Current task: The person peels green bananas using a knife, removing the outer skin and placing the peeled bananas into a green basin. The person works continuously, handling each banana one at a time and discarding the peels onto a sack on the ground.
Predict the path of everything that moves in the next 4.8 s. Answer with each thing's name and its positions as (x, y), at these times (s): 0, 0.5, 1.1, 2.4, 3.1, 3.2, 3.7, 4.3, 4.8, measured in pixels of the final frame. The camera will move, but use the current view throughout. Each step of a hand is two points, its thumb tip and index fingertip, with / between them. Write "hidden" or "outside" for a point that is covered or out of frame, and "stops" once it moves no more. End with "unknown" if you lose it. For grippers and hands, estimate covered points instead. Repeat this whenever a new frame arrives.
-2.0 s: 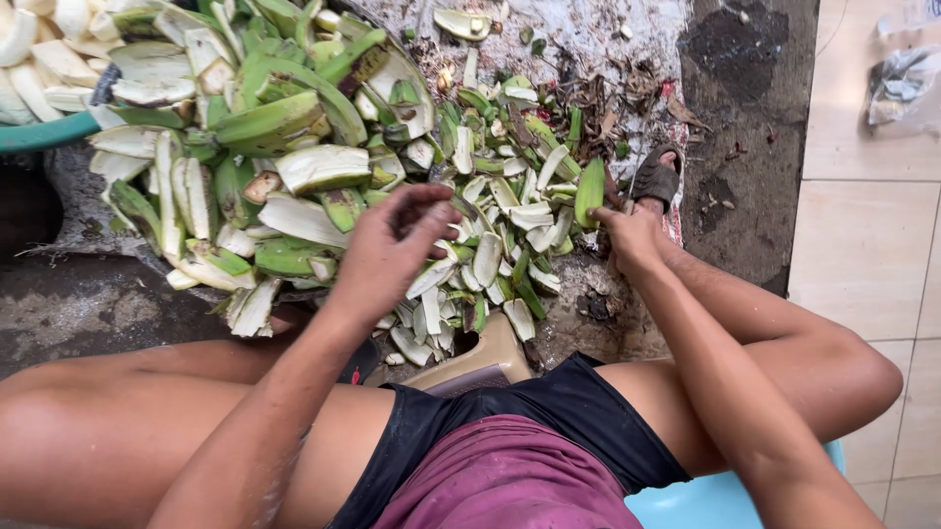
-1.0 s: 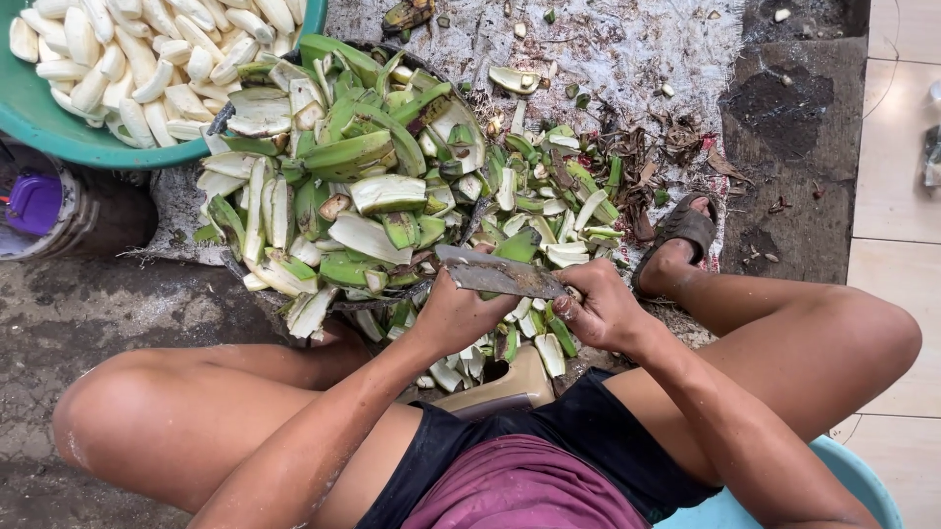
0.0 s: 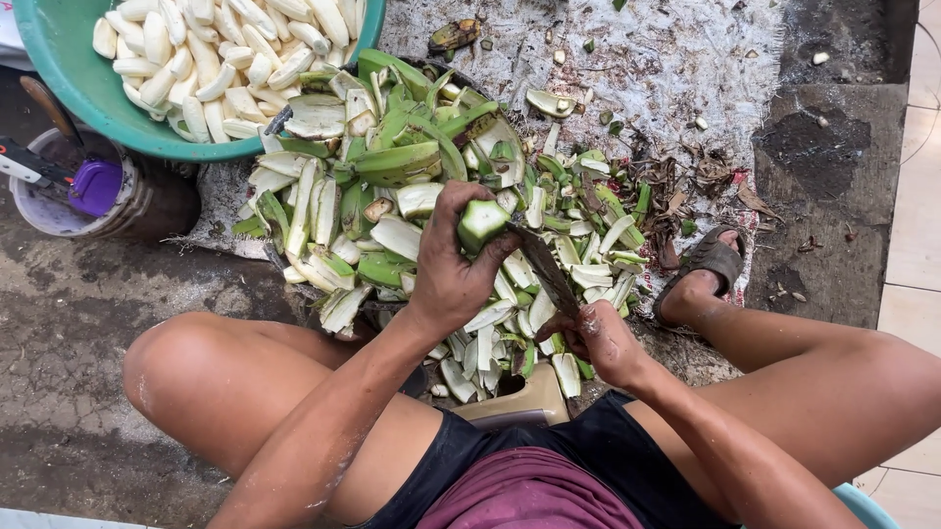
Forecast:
long knife: (547, 272) (542, 258) (605, 182) (654, 142) (604, 165) (601, 166) (620, 159) (703, 127) (577, 180)
green banana: (481, 226) (484, 219) (539, 245) (562, 265) (554, 259) (551, 262) (562, 270) (500, 221) (516, 232)
left hand: (516, 238)/(489, 200) (490, 221)/(495, 190) (531, 216)/(540, 220) (550, 272)/(559, 252) (562, 295)/(543, 260) (555, 292)/(544, 252) (554, 291)/(557, 264) (522, 233)/(509, 221) (543, 247)/(520, 219)
right hand: (577, 302)/(555, 356) (579, 283)/(550, 315) (546, 281)/(541, 274) (589, 262)/(583, 256) (562, 274)/(571, 276) (558, 279)/(574, 288) (576, 278)/(578, 290) (604, 237)/(591, 219) (531, 282)/(538, 257)

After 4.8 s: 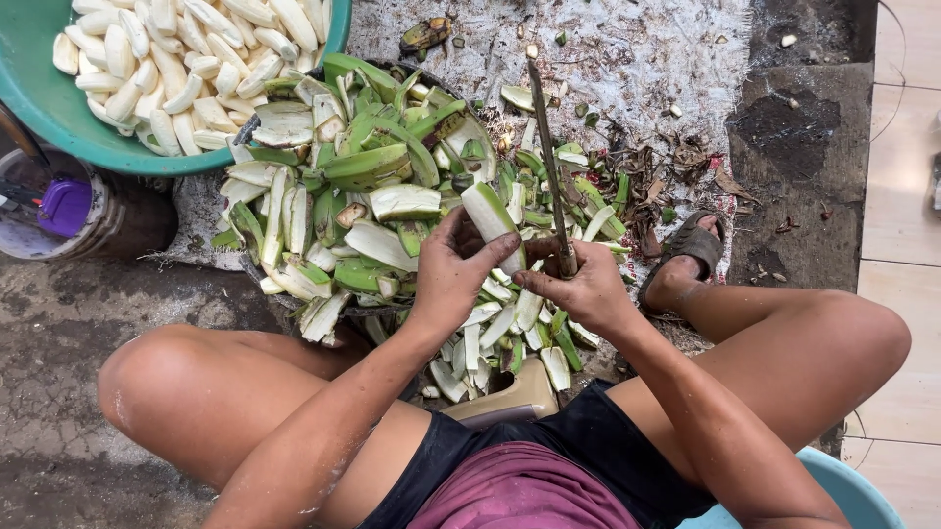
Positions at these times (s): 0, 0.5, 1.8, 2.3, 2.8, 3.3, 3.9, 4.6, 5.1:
long knife: (550, 169) (602, 153) (706, 138) (563, 186) (501, 207) (607, 165) (559, 131) (539, 150) (534, 191)
green banana: (493, 225) (493, 244) (492, 284) hidden hidden hidden hidden hidden hidden
loose heap of small banana peels: (537, 264) (537, 264) (537, 264) (537, 264) (537, 264) (539, 103) (526, 92) (528, 107) (519, 120)
left hand: (519, 238)/(496, 211) (512, 260)/(505, 222) (479, 261)/(487, 274) (353, 157)/(402, 137) (405, 229)/(436, 213) (419, 223)/(445, 216) (420, 224)/(444, 217) (422, 233)/(444, 224) (423, 242)/(446, 226)
right hand: (510, 273)/(516, 248) (567, 245)/(559, 234) (648, 206)/(634, 202) (593, 202)/(599, 187) (533, 228)/(546, 244) (619, 183)/(651, 216) (570, 151)/(596, 180) (561, 171)/(588, 197) (566, 203)/(597, 217)

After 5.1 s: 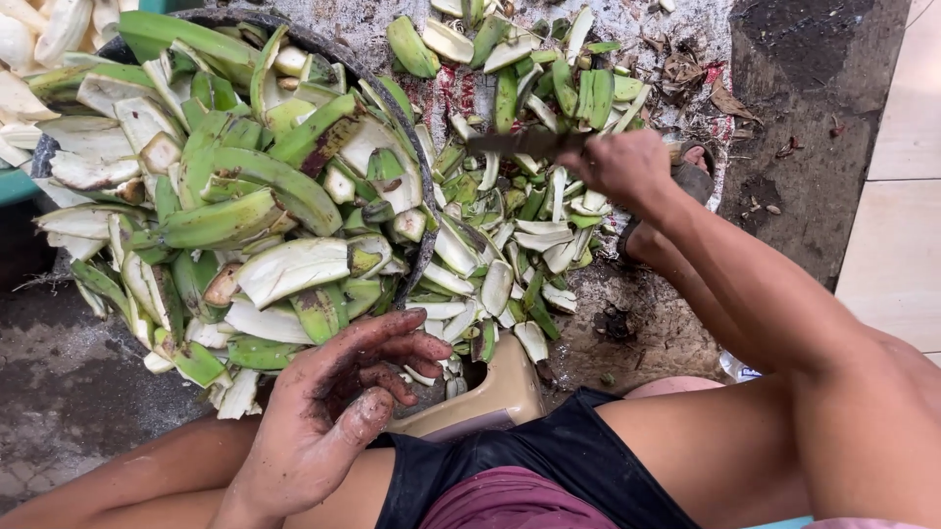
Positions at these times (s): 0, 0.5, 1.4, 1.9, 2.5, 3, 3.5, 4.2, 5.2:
long knife: (520, 144) (542, 123) (520, 126) (571, 124) (826, 105) (837, 117) (893, 101) (899, 117) (866, 146)
short blemished green banana: hidden hidden hidden hidden (681, 198) (704, 167) (744, 165) (735, 186) (732, 198)
loose heap of small banana peels: (522, 184) (519, 187) (514, 191) (518, 192) (525, 170) (529, 168) (523, 137) (520, 142) (539, 155)
left hand: (387, 396)/(417, 321) (448, 419)/(460, 339) (451, 427)/(454, 357) (445, 379)/(425, 349) (442, 209)/(418, 218) (532, 279)/(511, 295) (489, 279)/(528, 252) (396, 250)/(373, 255) (478, 213)/(446, 201)
right hand: (563, 160)/(602, 173) (577, 139)/(621, 163) (536, 200)/(541, 194) (576, 201)/(599, 191) (718, 176)/(712, 186) (750, 141)/(749, 157) (787, 140)/(780, 189) (792, 163)/(767, 179) (787, 176)/(771, 188)

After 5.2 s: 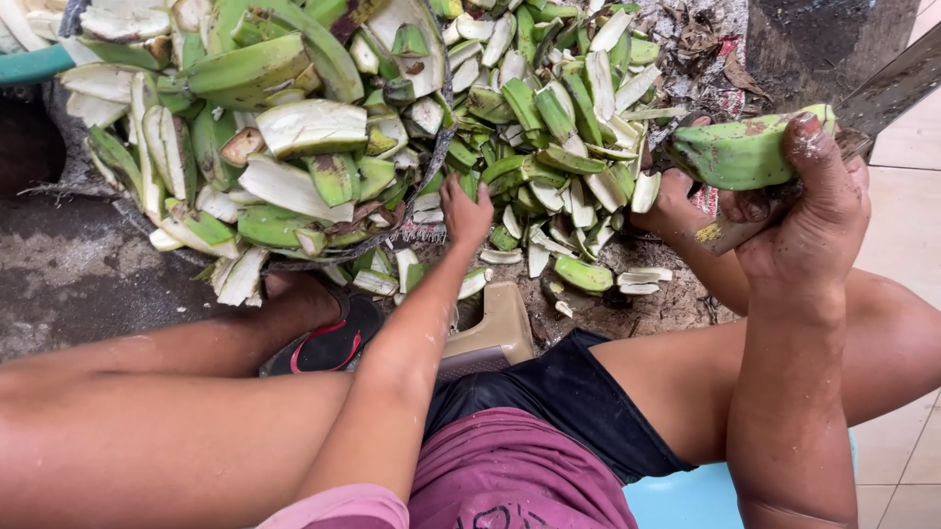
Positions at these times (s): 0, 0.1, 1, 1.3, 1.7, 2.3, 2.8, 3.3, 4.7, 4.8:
long knife: (885, 94) (891, 94) (642, 3) (627, 20) (448, 232) (465, 189) (560, 115) (483, 215) (502, 177) (502, 182)
short blemished green banana: (747, 151) (749, 154) (539, 203) (473, 194) (466, 194) (474, 206) (478, 174) (472, 202) (390, 123) (386, 129)
loose heap of small banana peels: (551, 132) (549, 133) (556, 91) stops
left hand: (485, 186)/(454, 173) (509, 176)/(468, 145) (553, 131)/(572, 165) (476, 237)/(483, 191) (481, 234)/(478, 207) (471, 247)/(476, 219) (476, 194)/(453, 187) (504, 231)/(503, 216) (444, 145)/(404, 82) (446, 159)/(401, 92)
right hand: (805, 123)/(786, 144) (807, 129)/(784, 148) (553, 191)/(574, 145) (548, 168)/(543, 161) (506, 260)/(549, 260) (514, 215)/(550, 242) (570, 201)/(537, 221) (536, 253)/(556, 265) (550, 225)/(518, 275) (548, 225)/(519, 277)

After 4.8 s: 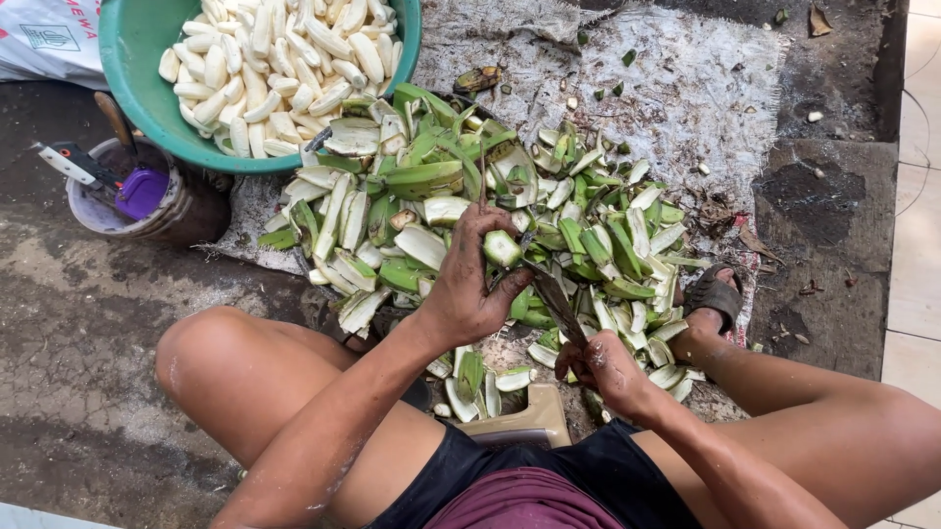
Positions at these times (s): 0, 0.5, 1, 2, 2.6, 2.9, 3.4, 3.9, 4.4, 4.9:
long knife: (556, 304) (552, 309) (541, 288) (528, 279) (534, 280) (606, 219) (574, 218) (558, 230) (611, 195) (685, 165)
short blemished green banana: (501, 253) (499, 266) (491, 249) (470, 234) (480, 237) (522, 257) (541, 283) (543, 284) (546, 291) (547, 269)
left hand: (534, 274)/(513, 235) (524, 283)/(505, 242) (504, 254)/(508, 233) (485, 242)/(497, 222) (489, 239)/(493, 218) (534, 267)/(521, 234) (556, 294)/(534, 246) (549, 287)/(534, 246) (545, 285)/(552, 255) (545, 271)/(538, 235)
right hand: (589, 338)/(561, 383) (588, 350)/(560, 390) (572, 325)/(552, 367) (562, 312)/(546, 370) (570, 328)/(545, 369) (545, 299)/(548, 290) (541, 308)/(554, 309) (551, 295)/(561, 301) (565, 270)/(578, 292) (588, 243)/(589, 267)

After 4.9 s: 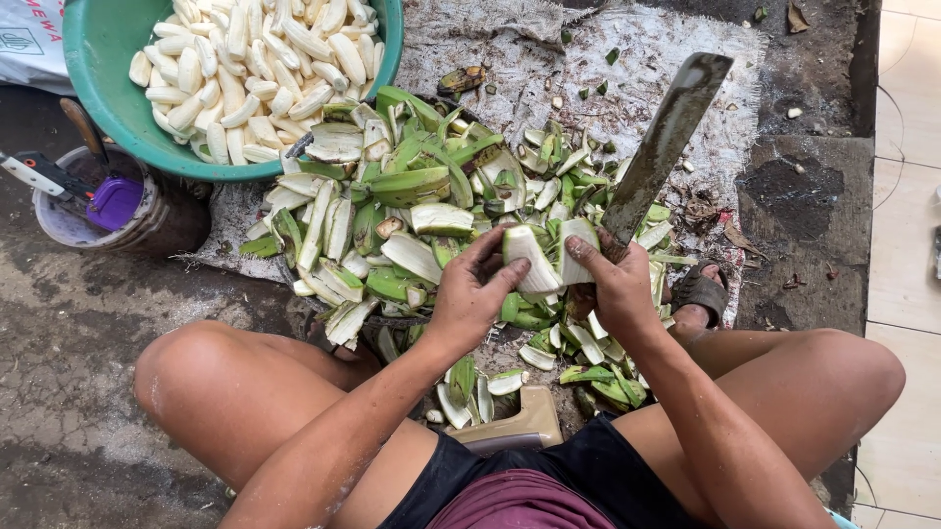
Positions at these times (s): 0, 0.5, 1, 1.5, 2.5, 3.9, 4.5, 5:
long knife: (660, 154) (608, 177) (609, 175) (622, 170) (521, 238) (562, 199) (577, 207) (626, 167)
short blemished green banana: (528, 262) (452, 223) (516, 264) (511, 250) (510, 273) (527, 289) (529, 282) (486, 248)
left hand: (525, 264)/(518, 229) (450, 227)/(422, 220) (526, 275)/(492, 256) (504, 257)/(490, 227) (506, 255)/(520, 249) (535, 311)/(536, 254) (529, 310)/(542, 251) (492, 236)/(504, 223)
right hand: (567, 235)/(569, 259) (558, 258)/(572, 279) (544, 268)/(544, 265) (558, 263)/(553, 270) (521, 295)/(529, 302) (525, 296)/(529, 290) (542, 279)/(540, 282) (551, 252)/(549, 226)

